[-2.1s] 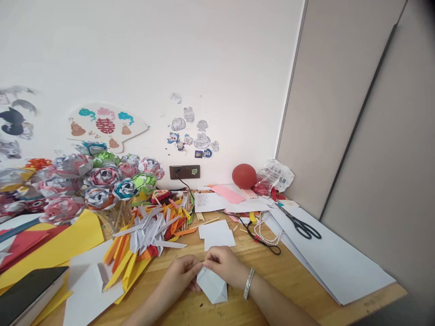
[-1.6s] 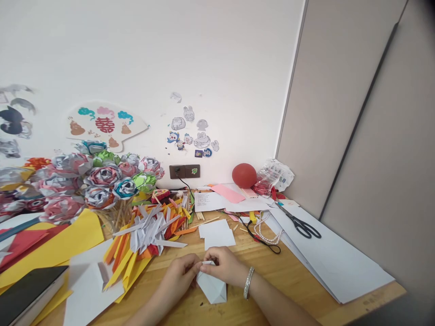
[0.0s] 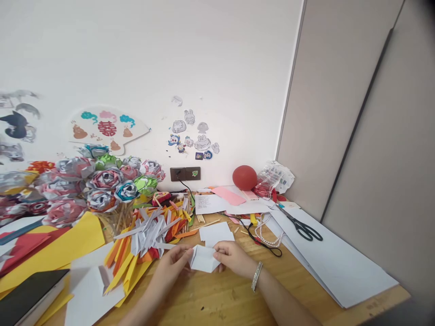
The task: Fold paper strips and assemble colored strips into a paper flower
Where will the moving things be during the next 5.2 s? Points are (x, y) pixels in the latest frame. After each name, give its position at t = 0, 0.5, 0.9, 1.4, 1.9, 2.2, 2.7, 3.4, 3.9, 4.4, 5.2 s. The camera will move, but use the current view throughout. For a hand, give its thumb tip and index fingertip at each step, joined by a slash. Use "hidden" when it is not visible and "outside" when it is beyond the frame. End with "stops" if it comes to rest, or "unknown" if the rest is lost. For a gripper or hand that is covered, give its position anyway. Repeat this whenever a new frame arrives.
white paper piece: (205, 259) (204, 263) (203, 264) (203, 264) (201, 268) (203, 267) (202, 269) (202, 271) (205, 272) (206, 269) (206, 272)
left hand: (195, 250)/(194, 253) (198, 255)/(196, 258) (197, 254)/(195, 262) (195, 259)/(196, 258) (197, 256)/(201, 269) (199, 260)/(200, 271) (199, 261)/(202, 271) (202, 262)/(200, 275) (204, 261)/(201, 277) (202, 257)/(196, 270) (205, 266)/(200, 272)
right hand: (211, 255)/(211, 261) (211, 255)/(210, 252) (211, 254)/(212, 254) (212, 254)/(211, 256) (211, 258)/(206, 258) (210, 253)/(209, 263) (208, 260)/(209, 262) (205, 264)/(206, 264) (206, 264)/(207, 265) (208, 260)/(209, 262) (204, 266)/(205, 267)

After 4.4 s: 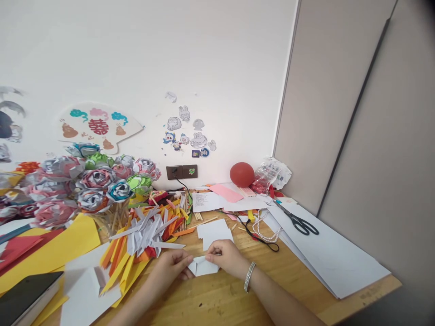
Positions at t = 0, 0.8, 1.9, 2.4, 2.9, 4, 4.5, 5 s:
white paper piece: (203, 266) (203, 270) (205, 268) (204, 269) (205, 270) (204, 269) (201, 278) (201, 272)
left hand: (199, 255)/(194, 268) (202, 264)/(198, 270) (205, 267)/(201, 268) (196, 270)/(203, 265) (200, 261)/(198, 270) (201, 263)/(196, 271) (202, 265)/(197, 275) (201, 265)/(194, 278)

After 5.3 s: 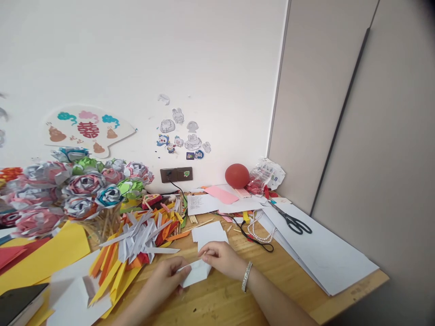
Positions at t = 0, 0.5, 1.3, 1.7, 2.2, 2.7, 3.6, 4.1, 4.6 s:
white paper piece: (196, 273) (197, 278) (196, 271) (196, 256) (195, 259) (194, 262) stops
left hand: (194, 265)/(188, 281) (201, 269)/(192, 283) (191, 254)/(188, 259) (188, 255)/(186, 254) (186, 256)/(185, 258) (190, 259)/(192, 258) (191, 261)/(191, 262) (195, 263)/(191, 269) (194, 262)/(192, 270)
right hand: (203, 257)/(198, 256) (197, 260)/(203, 263) (199, 256)/(201, 266) (205, 248)/(204, 255) (205, 250)/(203, 250) (202, 255)/(199, 252) (203, 255)/(198, 247) (201, 258)/(200, 259) (204, 257)/(200, 259)

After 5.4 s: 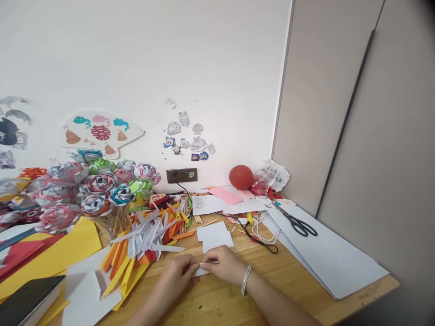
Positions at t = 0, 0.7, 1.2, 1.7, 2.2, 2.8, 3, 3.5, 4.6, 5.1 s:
white paper piece: (202, 268) (201, 265) (202, 260) (201, 260) (200, 257) (200, 266) (201, 263) hidden hidden hidden
white paper rectangle: (217, 238) (217, 238) (217, 238) (217, 238) (217, 238) (217, 238) (217, 238) (214, 240) (194, 259) (195, 251)
white paper rectangle: hidden hidden hidden hidden hidden hidden hidden hidden (206, 294) (224, 252)
left hand: (198, 264)/(196, 278) (199, 258)/(196, 269) (199, 259)/(197, 259) (200, 260)/(199, 252) (195, 258)/(195, 255) (196, 268)/(191, 280) (194, 261)/(187, 275) (149, 239)/(150, 230) (193, 253)/(192, 249) (189, 249)/(189, 245)
right hand: (202, 268)/(200, 271) (206, 263)/(201, 261) (206, 260)/(203, 256) (205, 262)/(205, 252) (208, 255)/(207, 254) (205, 260)/(203, 263) (206, 252)/(206, 255) (216, 254)/(210, 240) (199, 276)/(196, 261) (212, 254)/(211, 234)

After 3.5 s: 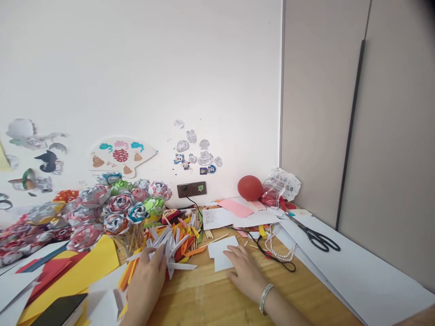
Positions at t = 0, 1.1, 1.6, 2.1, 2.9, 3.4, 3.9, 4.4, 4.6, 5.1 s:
white paper rectangle: (225, 256) (205, 276) (206, 269) (211, 264) (214, 269) (217, 269) (217, 271) (221, 272) (221, 272) (221, 276)
white paper rectangle: hidden (221, 316) (235, 269) (251, 269) stops
left hand: (162, 255)/(163, 246) (205, 270)/(204, 265) (201, 265)/(201, 261) unknown
right hand: (229, 271)/(222, 255) (212, 295)/(208, 279) (225, 271)/(223, 249) (217, 273)/(218, 261) (218, 271)/(220, 257) (220, 263)/(222, 264) (221, 262)/(223, 263) (217, 266)/(221, 278) (216, 268)/(222, 278) (212, 287)/(212, 286)

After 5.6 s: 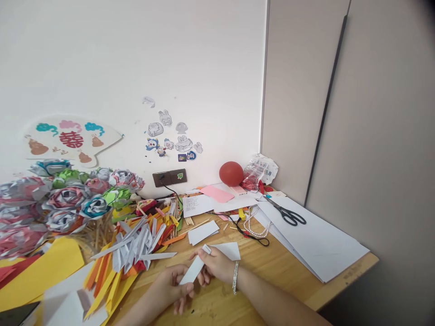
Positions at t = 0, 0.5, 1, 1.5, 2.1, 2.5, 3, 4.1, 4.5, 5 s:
white paper rectangle: (195, 266) (194, 266) (192, 265) (194, 245) (181, 259) (181, 257) (185, 257) (191, 255) (190, 258) (194, 266)
left hand: (198, 282)/(192, 285) (195, 277)/(193, 288) (189, 274)/(184, 286) (176, 252)/(175, 271) (188, 259)/(189, 272) (185, 265)/(188, 265) (186, 265)/(188, 270) (198, 269)/(195, 283) (201, 272)/(195, 281) (190, 284)/(192, 289)
right hand: (199, 249)/(186, 261) (206, 239)/(190, 261) (201, 245)/(204, 260) (205, 242)/(203, 239) (193, 264)/(184, 257) (194, 268)/(186, 258) (193, 269)/(192, 269) (194, 268)/(193, 264) (194, 267)/(193, 263) (203, 247)/(201, 235)

